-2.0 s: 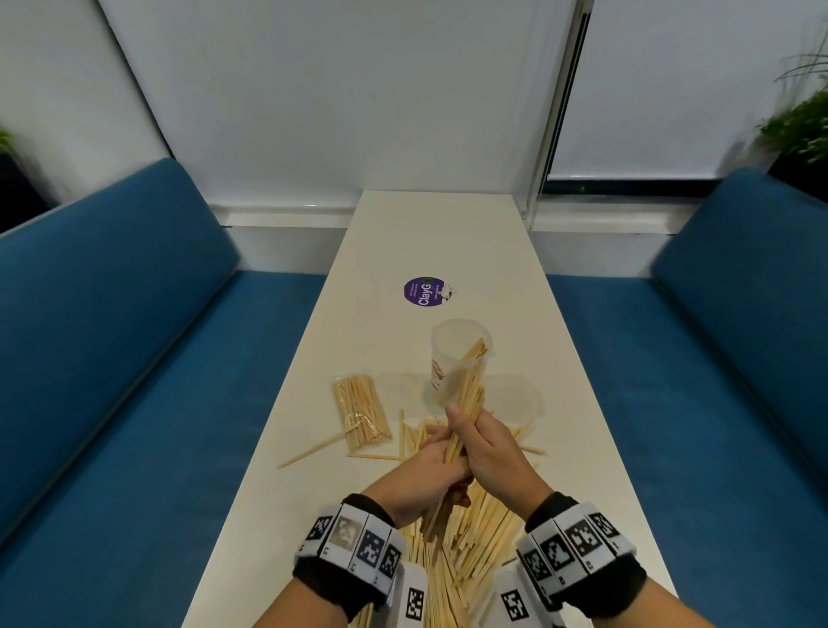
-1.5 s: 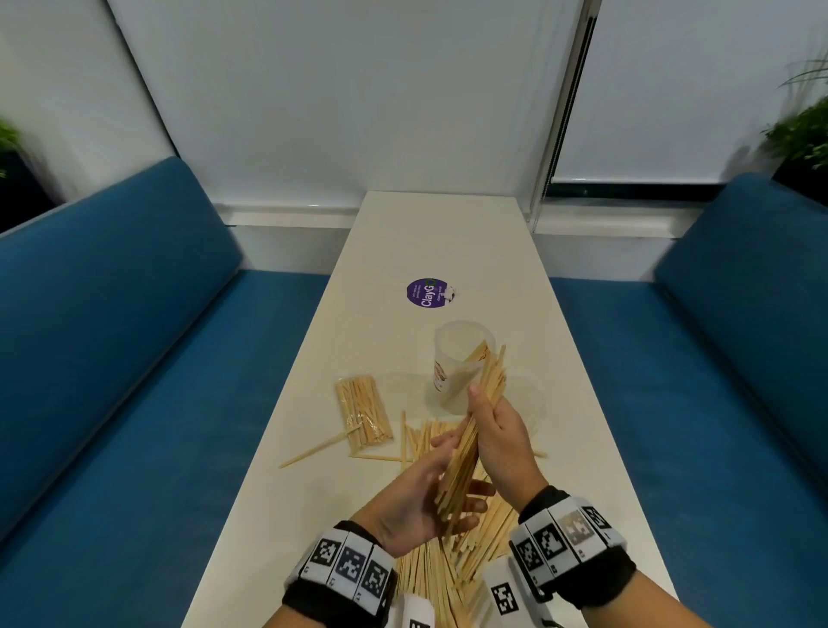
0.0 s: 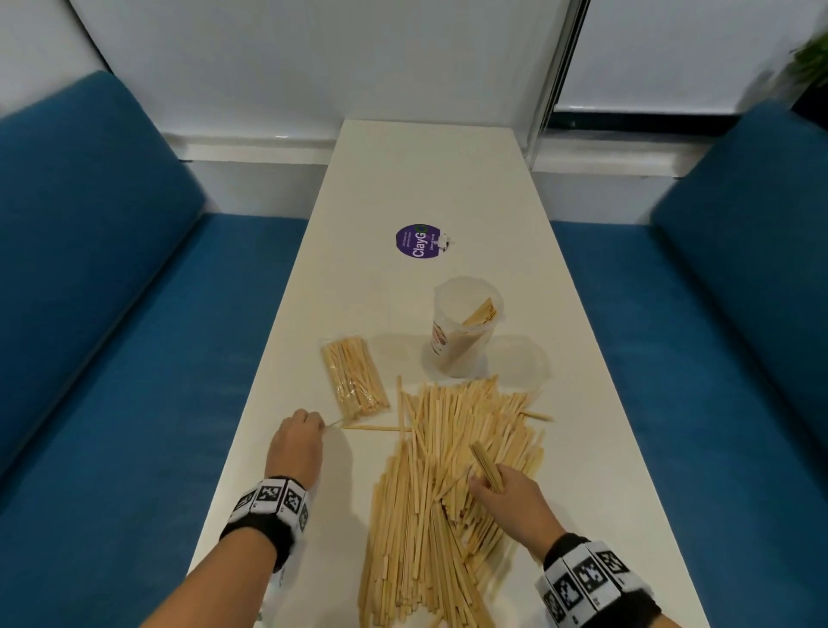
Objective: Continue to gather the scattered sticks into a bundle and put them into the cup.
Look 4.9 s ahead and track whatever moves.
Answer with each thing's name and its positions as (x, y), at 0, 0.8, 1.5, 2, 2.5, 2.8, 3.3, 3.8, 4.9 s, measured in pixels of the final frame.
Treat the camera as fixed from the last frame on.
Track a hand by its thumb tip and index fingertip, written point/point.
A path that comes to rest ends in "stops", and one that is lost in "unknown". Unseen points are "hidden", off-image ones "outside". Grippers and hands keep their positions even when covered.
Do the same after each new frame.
bundle of wooden sticks: (498, 482) (507, 477) (522, 474) (488, 455) (513, 453) (506, 452) (493, 413) (510, 417) hidden
single wooden stick: (323, 426) (379, 434) hidden hidden hidden hidden hidden hidden hidden
left hand: (313, 437)/(317, 437) (358, 447)/(371, 437) (449, 434)/(434, 438) (462, 425)/(481, 441) (459, 422)/(490, 415) (493, 456)/(478, 414) (458, 438)/(491, 448) (467, 417)/(493, 414) unknown
right hand: (470, 475)/(481, 492) (477, 460)/(505, 455) (489, 447)/(497, 466) (453, 451)/(459, 464) (466, 420)/(466, 420) (477, 404)/(470, 435) (472, 385)/(469, 387) (494, 369)/(474, 416) unknown

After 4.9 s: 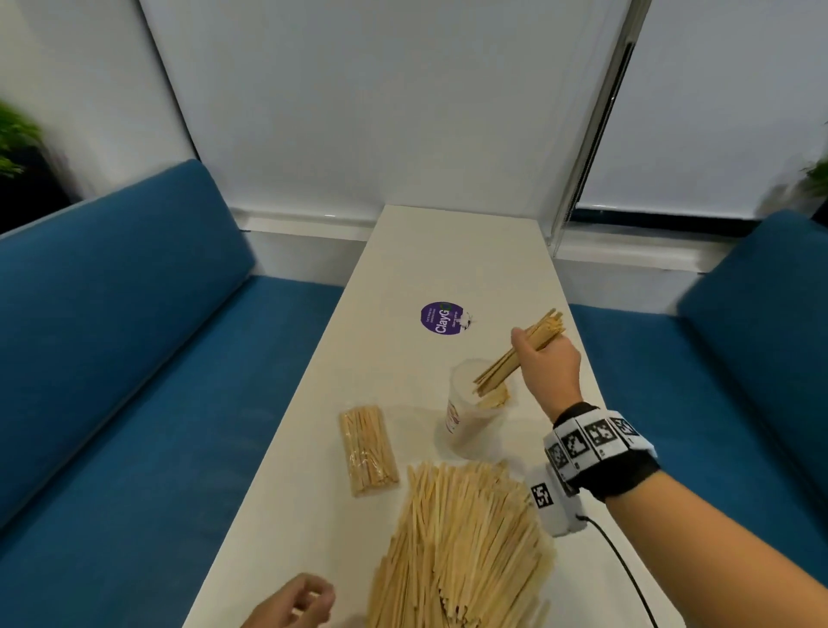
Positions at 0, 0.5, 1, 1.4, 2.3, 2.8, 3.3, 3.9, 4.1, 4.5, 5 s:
bundle of wooden sticks: hidden hidden hidden hidden (545, 594) (435, 552) (394, 512) (398, 484) (401, 484) (413, 483) (440, 493)

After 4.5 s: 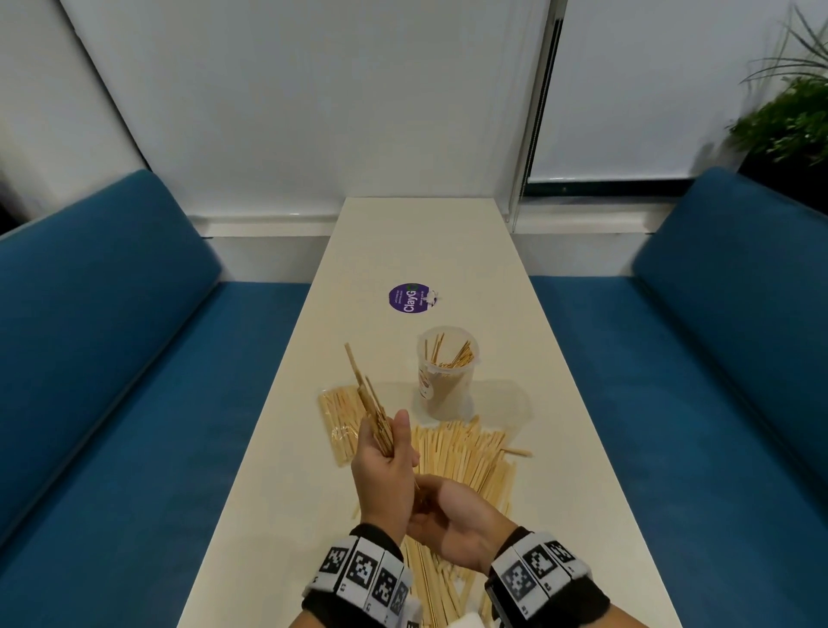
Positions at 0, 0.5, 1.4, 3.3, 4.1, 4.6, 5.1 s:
bundle of wooden sticks: (384, 434) (408, 436) (393, 437) hidden hidden hidden hidden
bundle of wooden sticks: hidden hidden hidden hidden (409, 585) (386, 578) (388, 586)
left hand: (398, 413)/(401, 426) (428, 443)/(429, 464) (415, 425)/(420, 446) outside (418, 565)/(395, 569) (389, 565)/(388, 566) (410, 558)/(399, 582)
right hand: (411, 480)/(396, 486) (422, 365)/(432, 315) (416, 440)/(381, 469) (468, 389)/(469, 388) (422, 585)/(432, 594) (414, 586)/(422, 584) (400, 589)/(398, 593)

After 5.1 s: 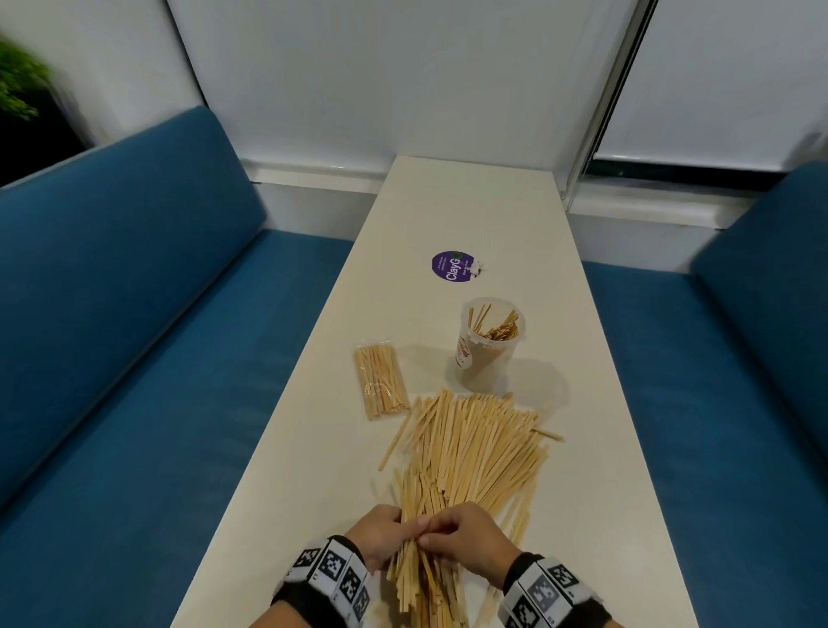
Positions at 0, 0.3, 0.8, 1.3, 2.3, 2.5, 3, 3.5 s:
bundle of wooden sticks: (409, 537) (393, 529) (384, 512) (430, 495) (441, 370) (443, 366) (500, 401) (478, 400)
left hand: (432, 516)/(418, 536) (406, 512)/(411, 536) (401, 488)/(402, 501) (450, 447)/(438, 465) (468, 369)/(456, 354) (470, 371)/(463, 359) (510, 442)/(509, 436) (453, 407)/(486, 408)
right hand: (421, 543)/(419, 545) (429, 514)/(448, 521) (443, 536)/(461, 545) (437, 492)/(455, 510) (470, 410)/(435, 413) (479, 390)/(440, 412) (485, 354)/(476, 393) (444, 370)/(454, 370)

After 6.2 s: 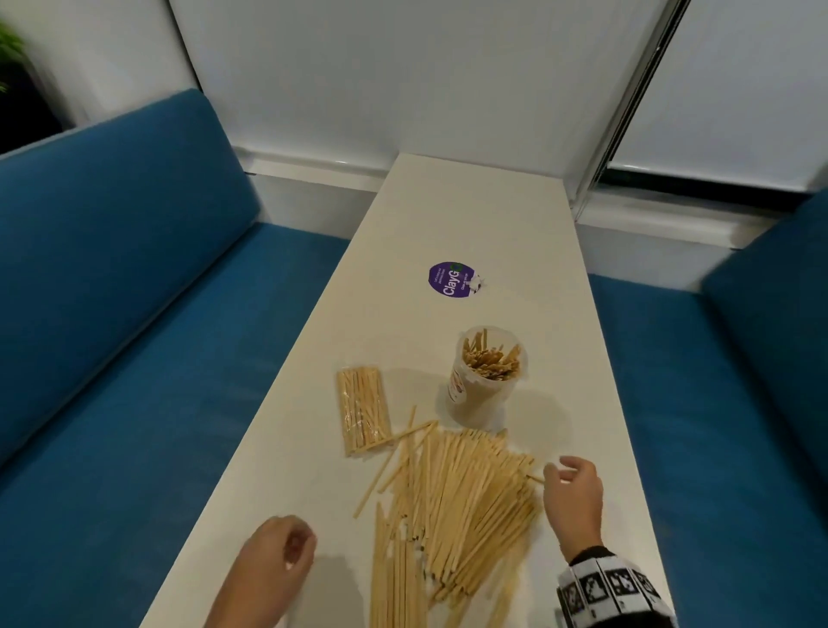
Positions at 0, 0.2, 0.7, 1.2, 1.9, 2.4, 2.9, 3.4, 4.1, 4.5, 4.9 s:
bundle of wooden sticks: hidden (471, 506) (468, 502) (470, 498) (460, 507) (441, 491) (440, 419) (443, 426) (479, 524) (530, 476) (482, 473)

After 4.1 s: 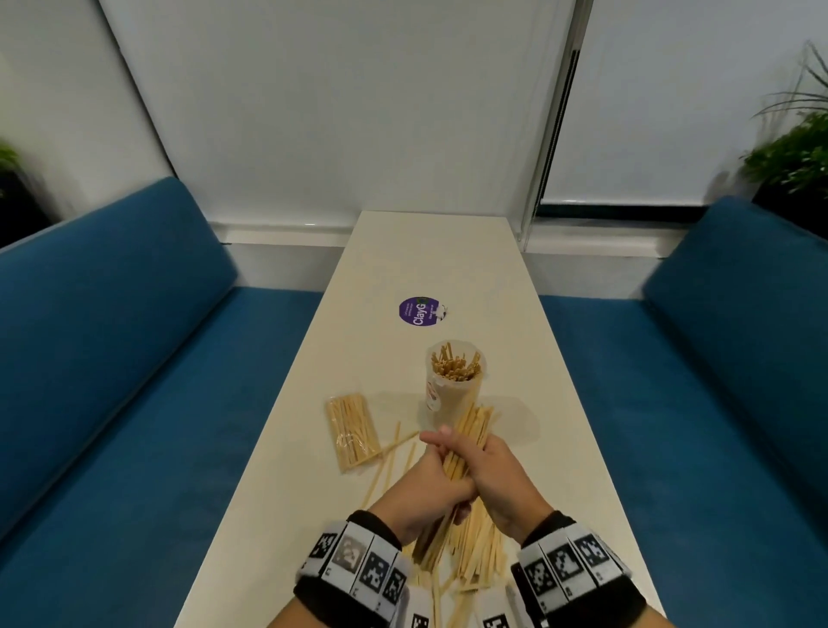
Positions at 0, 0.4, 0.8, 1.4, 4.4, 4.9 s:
bundle of wooden sticks: (454, 486) (481, 429) (449, 439) (468, 447) hidden hidden
left hand: (479, 489)/(473, 451) (423, 438)/(466, 464) (430, 456)/(447, 459) (478, 490)/(475, 476) unknown
right hand: (438, 424)/(423, 442) (474, 382)/(462, 406) (416, 408)/(433, 395) (438, 400)/(456, 382) unknown

